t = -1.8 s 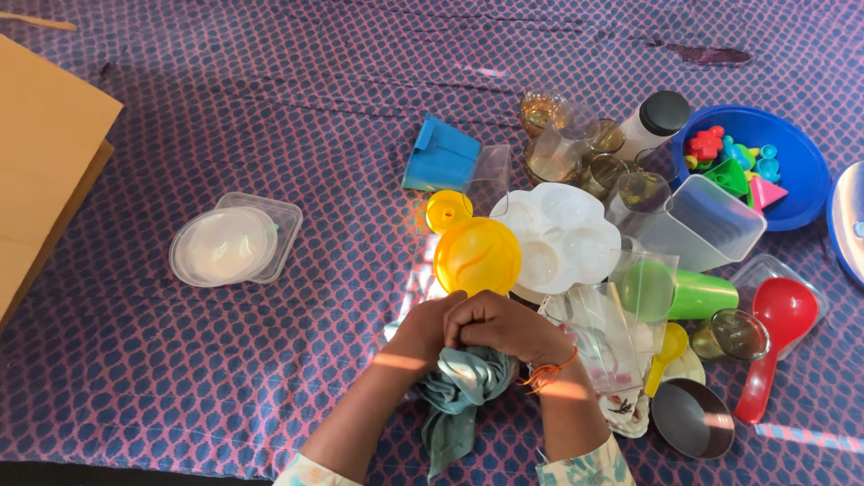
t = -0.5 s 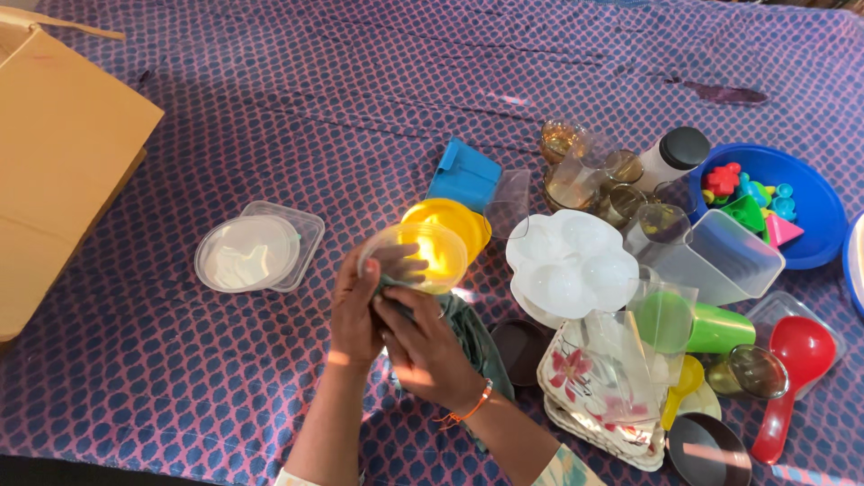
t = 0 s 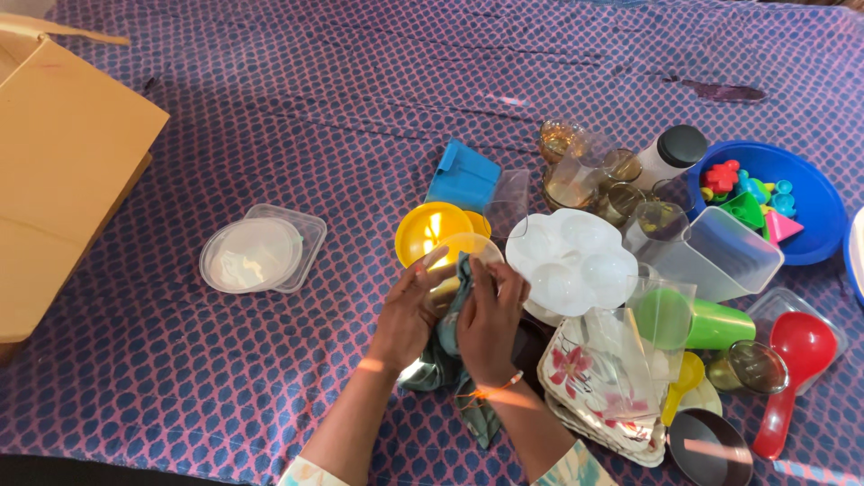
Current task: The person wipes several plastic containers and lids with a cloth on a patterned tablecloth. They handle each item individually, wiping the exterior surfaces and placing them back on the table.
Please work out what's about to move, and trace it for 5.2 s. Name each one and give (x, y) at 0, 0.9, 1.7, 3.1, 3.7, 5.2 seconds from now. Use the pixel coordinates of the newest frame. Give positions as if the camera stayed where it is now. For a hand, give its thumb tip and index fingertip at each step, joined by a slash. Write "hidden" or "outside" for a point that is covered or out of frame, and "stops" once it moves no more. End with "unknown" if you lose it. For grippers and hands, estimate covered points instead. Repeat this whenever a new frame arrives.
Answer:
clear round plastic lid: (464, 267) (464, 276) (462, 274) (441, 263) (431, 265) (437, 279)
left hand: (419, 268)/(446, 249) (415, 269)/(442, 253) (448, 296)/(457, 261) (388, 262)/(415, 238) (380, 261)/(405, 239) (374, 262)/(435, 250)
right hand: (475, 290)/(473, 256) (435, 308)/(428, 289) (484, 281)/(482, 253) (472, 280)/(476, 257) (492, 275)/(494, 257) (448, 306)/(442, 274)

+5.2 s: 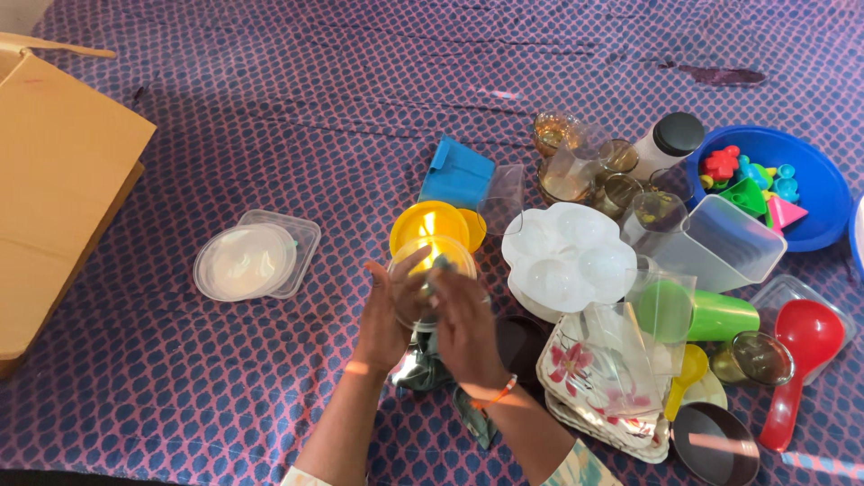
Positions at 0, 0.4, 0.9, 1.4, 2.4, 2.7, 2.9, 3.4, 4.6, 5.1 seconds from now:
clear round plastic lid: (432, 279) (446, 284) (448, 288) (451, 289) (424, 271) (432, 267) (458, 280) (470, 270) (443, 267) (447, 269)
left hand: (366, 265)/(429, 250) (379, 262)/(437, 253) (394, 267)/(444, 267) (416, 273)/(446, 280) (376, 268)/(405, 244) (374, 269)/(407, 247) (403, 269)/(431, 256) (413, 270)/(445, 261) (400, 268)/(420, 255) (393, 271)/(418, 260)
right hand: (444, 307)/(435, 275) (438, 304)/(434, 279) (416, 324)/(403, 301) (452, 298)/(443, 284) (460, 297)/(458, 284) (425, 319)/(424, 307) (421, 319)/(419, 305) (438, 292)/(441, 276) (447, 291)/(443, 255) (416, 312)/(409, 272)

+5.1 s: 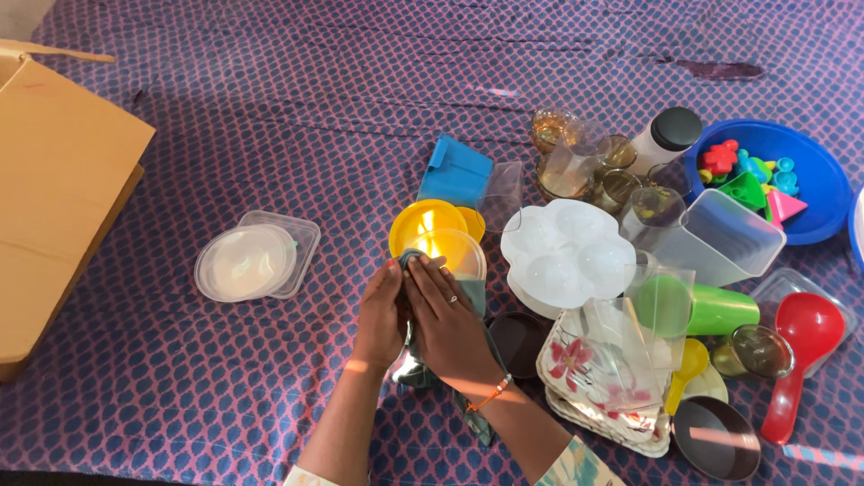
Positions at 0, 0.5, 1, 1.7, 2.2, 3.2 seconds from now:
left hand: (392, 270)/(417, 258) (396, 267)/(419, 258) (405, 271)/(425, 264) (405, 268)/(430, 262) (390, 264)/(437, 263) (389, 264)/(427, 270)
right hand: (415, 310)/(407, 270) (453, 289)/(451, 252) (457, 298)/(447, 258) (466, 285)/(461, 252) (442, 306)/(442, 269) (449, 299)/(442, 263)

